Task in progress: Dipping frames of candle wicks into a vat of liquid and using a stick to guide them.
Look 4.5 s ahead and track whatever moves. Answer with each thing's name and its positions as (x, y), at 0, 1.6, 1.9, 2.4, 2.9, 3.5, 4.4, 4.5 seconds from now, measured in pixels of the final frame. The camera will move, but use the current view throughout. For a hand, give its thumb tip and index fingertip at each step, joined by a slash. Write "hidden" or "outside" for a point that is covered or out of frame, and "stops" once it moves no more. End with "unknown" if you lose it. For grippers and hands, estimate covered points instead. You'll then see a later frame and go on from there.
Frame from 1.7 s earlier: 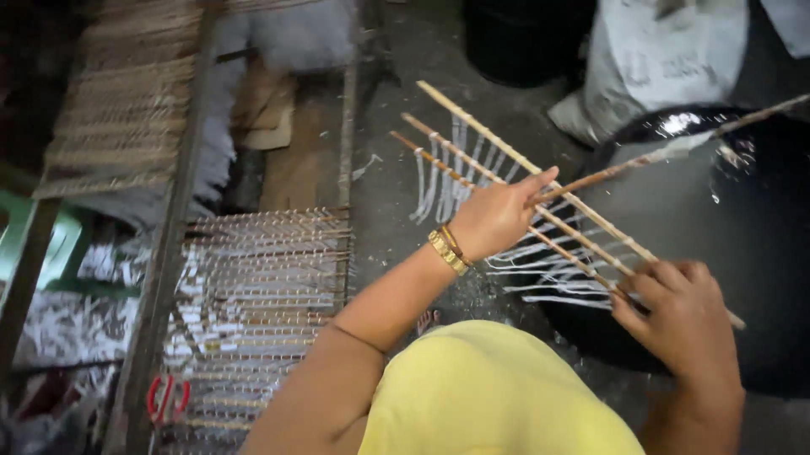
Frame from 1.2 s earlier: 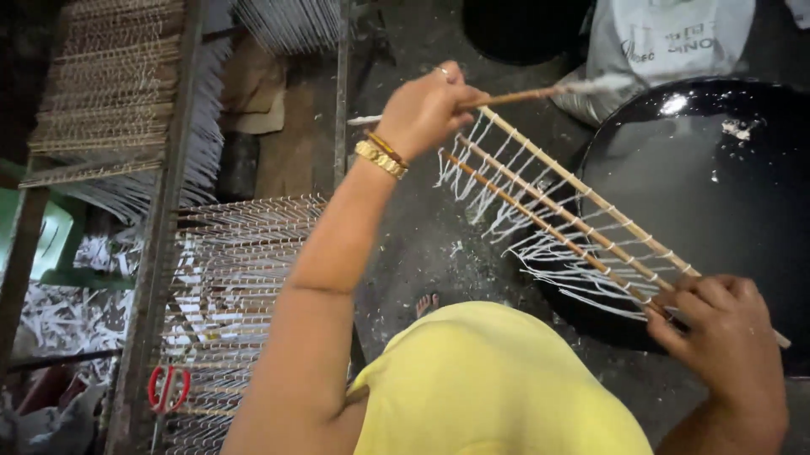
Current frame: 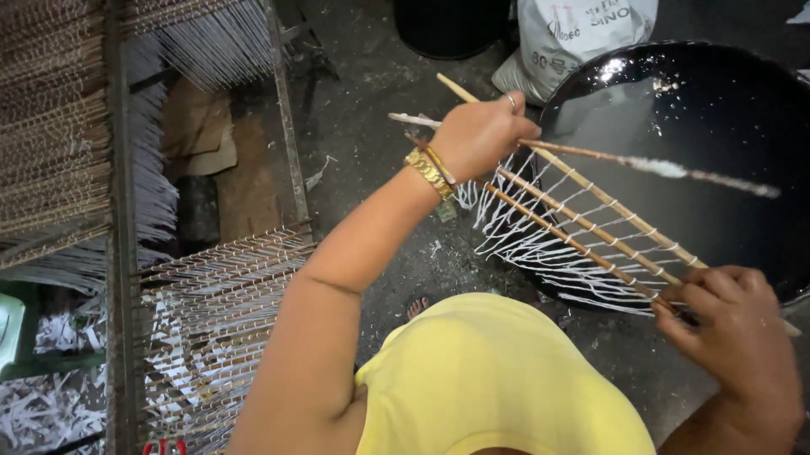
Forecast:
bunch of three wooden rods with wicks: (587, 225) (757, 218) (806, 197) outside outside (760, 140) (703, 155) (711, 153)
thin wax-coated wooden stick: (582, 152) (782, 210) outside outside outside (490, 198) (440, 277) (440, 272)
left hand: (521, 140)/(534, 135) (691, 170)/(689, 170) (759, 171)/(761, 162) outside outside (475, 223)/(470, 233) (439, 300)/(435, 290) (438, 295)/(436, 286)
right hand: (662, 308)/(665, 298) outside outside outside outside outside (758, 235)/(761, 232) (768, 232)/(772, 229)

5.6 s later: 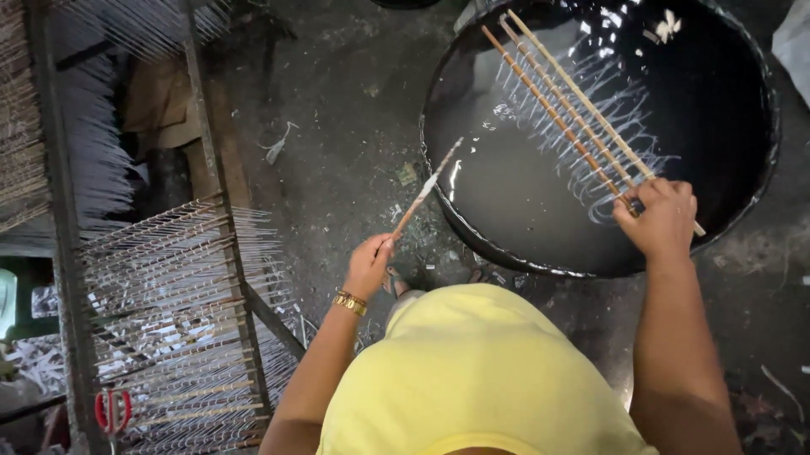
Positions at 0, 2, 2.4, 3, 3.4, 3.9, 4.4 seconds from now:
bunch of three wooden rods with wicks: (576, 120) outside outside outside outside outside outside
thin wax-coated wooden stick: (408, 217) (577, 177) (501, 189) (552, 115) (522, 143) (552, 77) (508, 144)
left hand: (389, 242)/(396, 249) (534, 186)/(552, 173) (461, 192)/(466, 200) (517, 131)/(517, 135) (498, 154)/(490, 166) (503, 110)/(518, 92) (475, 154)/(480, 159)
right hand: (620, 202)/(631, 195) outside outside outside outside outside outside

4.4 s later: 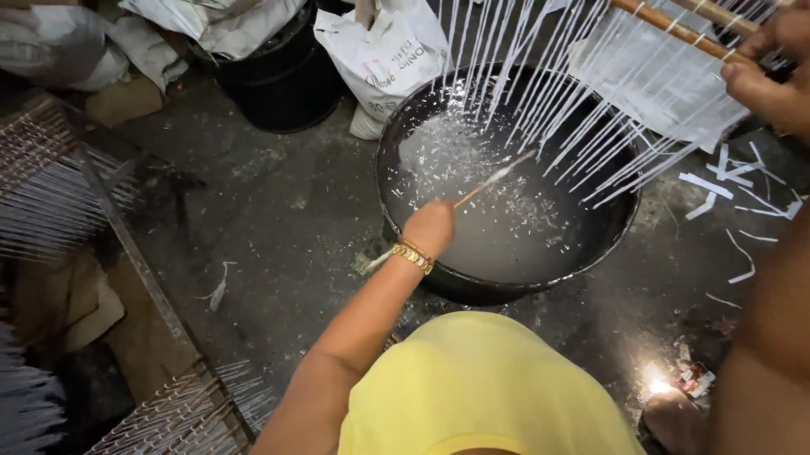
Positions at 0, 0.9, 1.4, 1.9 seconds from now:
bunch of three wooden rods with wicks: (626, 15) (632, 34) stops
thin wax-coated wooden stick: (464, 200) (473, 185) (440, 216) (489, 178)
left hand: (443, 217)/(448, 220) (456, 197)/(460, 197) (421, 231)/(426, 230) (469, 196)/(472, 183)
right hand: (727, 67)/(749, 57) (734, 93)/(754, 82) (738, 89)/(754, 82) (737, 90)/(754, 73)

